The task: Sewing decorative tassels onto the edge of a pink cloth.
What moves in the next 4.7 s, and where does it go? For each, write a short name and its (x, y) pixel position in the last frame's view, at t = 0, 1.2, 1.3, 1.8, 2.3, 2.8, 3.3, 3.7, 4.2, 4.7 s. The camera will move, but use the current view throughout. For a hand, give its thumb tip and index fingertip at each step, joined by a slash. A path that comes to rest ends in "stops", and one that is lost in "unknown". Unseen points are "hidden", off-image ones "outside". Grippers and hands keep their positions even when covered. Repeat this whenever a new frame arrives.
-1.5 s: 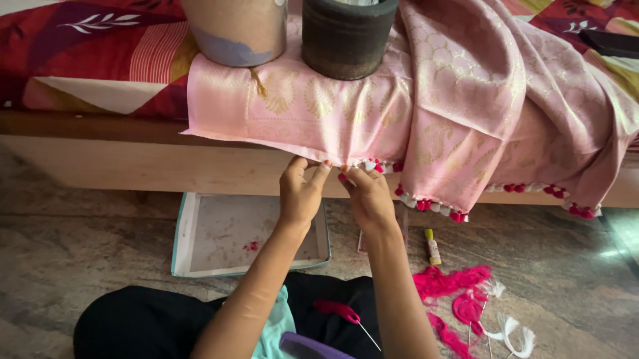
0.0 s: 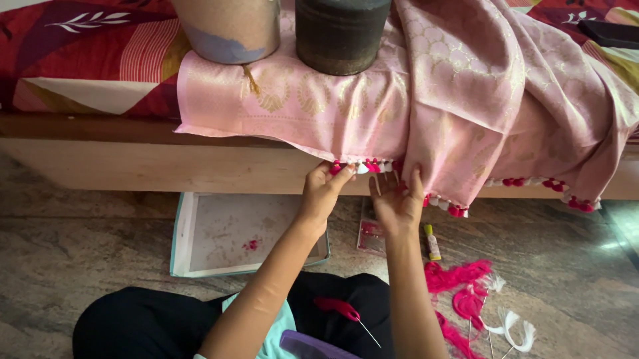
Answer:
pink tassel thread bundle: (337, 306) (337, 306) (337, 306) (337, 306) (337, 306) (337, 306) (337, 306) (337, 306) (362, 275) (312, 237)
metal needle: (370, 334) (370, 334) (370, 334) (370, 334) (370, 334) (370, 334) (370, 334) (362, 324) (346, 274) (327, 214)
left hand: (352, 168)/(354, 168) (346, 165)/(362, 163) (337, 162)/(366, 161) (386, 168)/(388, 167) (379, 172)/(396, 171) (354, 160)/(395, 165) (323, 177)/(337, 166) (342, 164)/(346, 160) (333, 160)/(335, 160) (326, 167)/(328, 165)
right hand: (418, 168)/(403, 166) (564, 155)/(550, 138) (564, 155)/(551, 139) (566, 157)/(553, 142) (563, 154)/(548, 139) (555, 159)/(539, 146) (374, 339)/(366, 338) (369, 342)/(364, 340) (368, 266)/(366, 260) (331, 206)/(328, 202)

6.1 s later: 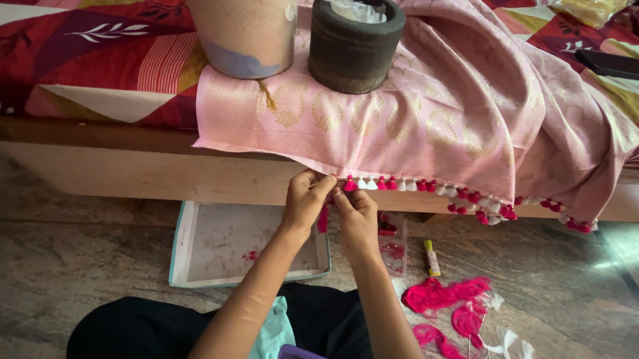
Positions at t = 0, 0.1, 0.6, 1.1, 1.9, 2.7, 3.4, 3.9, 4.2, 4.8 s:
pink tassel thread bundle: (323, 217) (321, 217) (333, 203) (335, 187) (344, 201) (335, 202) (335, 210) (349, 185) (349, 187) (343, 187)
left hand: (332, 176)/(336, 179) (333, 177)/(336, 181) (334, 178)/(338, 175) (346, 187)/(336, 164) (346, 169)/(357, 164) (342, 173)/(353, 172) (346, 172)/(355, 167) (342, 176)/(349, 179) (342, 181)/(351, 184) (338, 176)/(359, 172)
right hand: (337, 190)/(333, 186) (337, 191)/(333, 187) (361, 191)/(364, 185) (354, 182)/(355, 176) (364, 157)/(354, 150) (363, 148)/(359, 143) (358, 161)/(352, 156) (359, 162)/(355, 159) (359, 165)/(356, 159) (386, 125)/(380, 120)

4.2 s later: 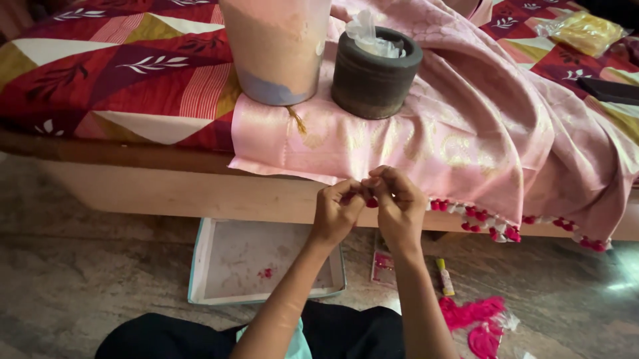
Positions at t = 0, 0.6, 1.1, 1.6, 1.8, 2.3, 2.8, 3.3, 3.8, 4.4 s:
pink cloth with gold pattern: (444, 140) (443, 136) (440, 137) (435, 137) (434, 134) (438, 137) (440, 139) (441, 134) (437, 130) (429, 137)
pink tassel thread bundle: (368, 199) (364, 199) (378, 165) (379, 170) (375, 192) (352, 222) (353, 207) (359, 199) (350, 214) (343, 211)
metal needle: hidden (389, 155) (408, 120) (412, 141) (400, 159) (375, 193) (356, 219) hidden hidden hidden
left hand: (360, 194)/(368, 197) (357, 189)/(376, 185) (358, 190)/(374, 189) (355, 192)/(345, 165) (354, 190)/(343, 180) (355, 196)/(344, 199) (350, 201)/(339, 206) (348, 196)/(351, 194) (355, 190)/(361, 198) (346, 190)/(350, 199)
right hand: (377, 179)/(374, 174) (403, 143)/(397, 138) (424, 102)/(420, 98) (433, 124)/(430, 117) (422, 188)/(417, 199) (347, 280)/(336, 271) (367, 197)/(355, 199) (359, 204)/(350, 204) (355, 203)/(347, 201) outside

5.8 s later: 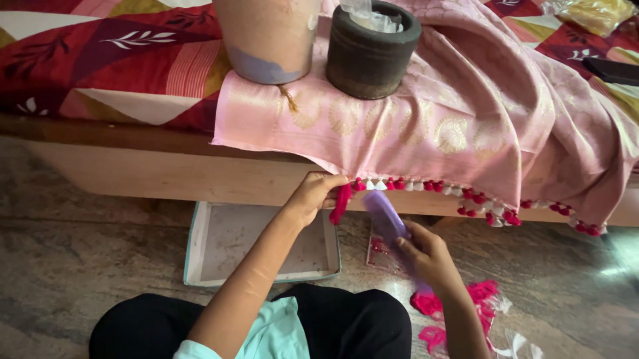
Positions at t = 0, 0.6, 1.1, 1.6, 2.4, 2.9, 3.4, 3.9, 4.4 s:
pink cloth with gold pattern: (436, 120) (438, 124) (437, 125) (437, 119) (442, 120) stops
pink tassel thread bundle: (340, 202) (341, 207) (343, 206) (350, 197) (349, 213) (350, 214) hidden hidden hidden
purple comb: (395, 235) (412, 240) (323, 349) hidden hidden hidden hidden hidden hidden
left hand: (343, 178)/(350, 185) (347, 182)/(353, 189) (349, 191)/(355, 195) (345, 198)/(349, 193) (355, 191)/(359, 193) stops
right hand: (399, 239)/(396, 224) (393, 220)/(380, 212) (359, 341)/(349, 328) (353, 182)/(344, 184) (353, 208)/(344, 201) (340, 138)/(343, 125) (324, 107)/(326, 104) (334, 119)/(330, 122) (319, 107)/(319, 100)

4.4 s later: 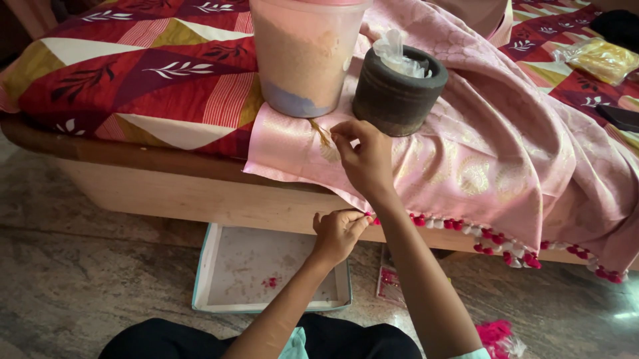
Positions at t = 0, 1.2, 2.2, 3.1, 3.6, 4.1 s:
left hand: (370, 217)/(369, 224) (368, 217)/(369, 220) (365, 216)/(368, 220) (364, 214)/(366, 219) (362, 212)/(362, 214) (361, 214)/(362, 215)
right hand: (337, 134)/(337, 128) (350, 136)/(351, 132) (348, 154)/(350, 148) (335, 253)/(333, 252) unknown

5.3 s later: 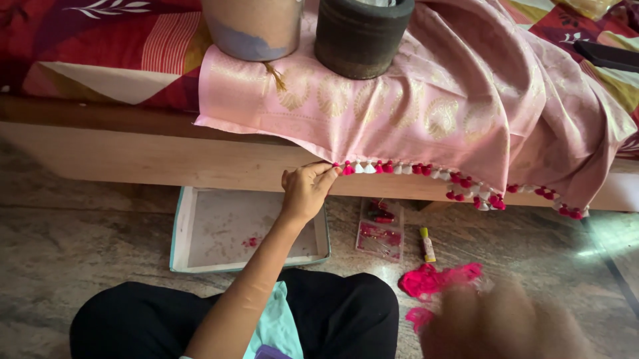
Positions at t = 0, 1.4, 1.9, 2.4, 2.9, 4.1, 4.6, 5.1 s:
pink tassel thread bundle: (335, 167) (319, 185) (327, 172) (321, 182) (322, 173) (317, 188) (325, 173) (331, 171)
left hand: (339, 169)/(338, 174) (330, 175)/(326, 174) (327, 173)/(329, 170) (328, 175)/(328, 174) (325, 174)/(324, 172) (329, 176)/(328, 175) stops
right hand: (381, 255)/(378, 254) (315, 154)/(318, 153) (336, 175)/(335, 167) (349, 183)/(343, 175) (320, 158)/(315, 151) (317, 160)/(316, 158) (339, 174)/(336, 166) (343, 181)/(338, 174)

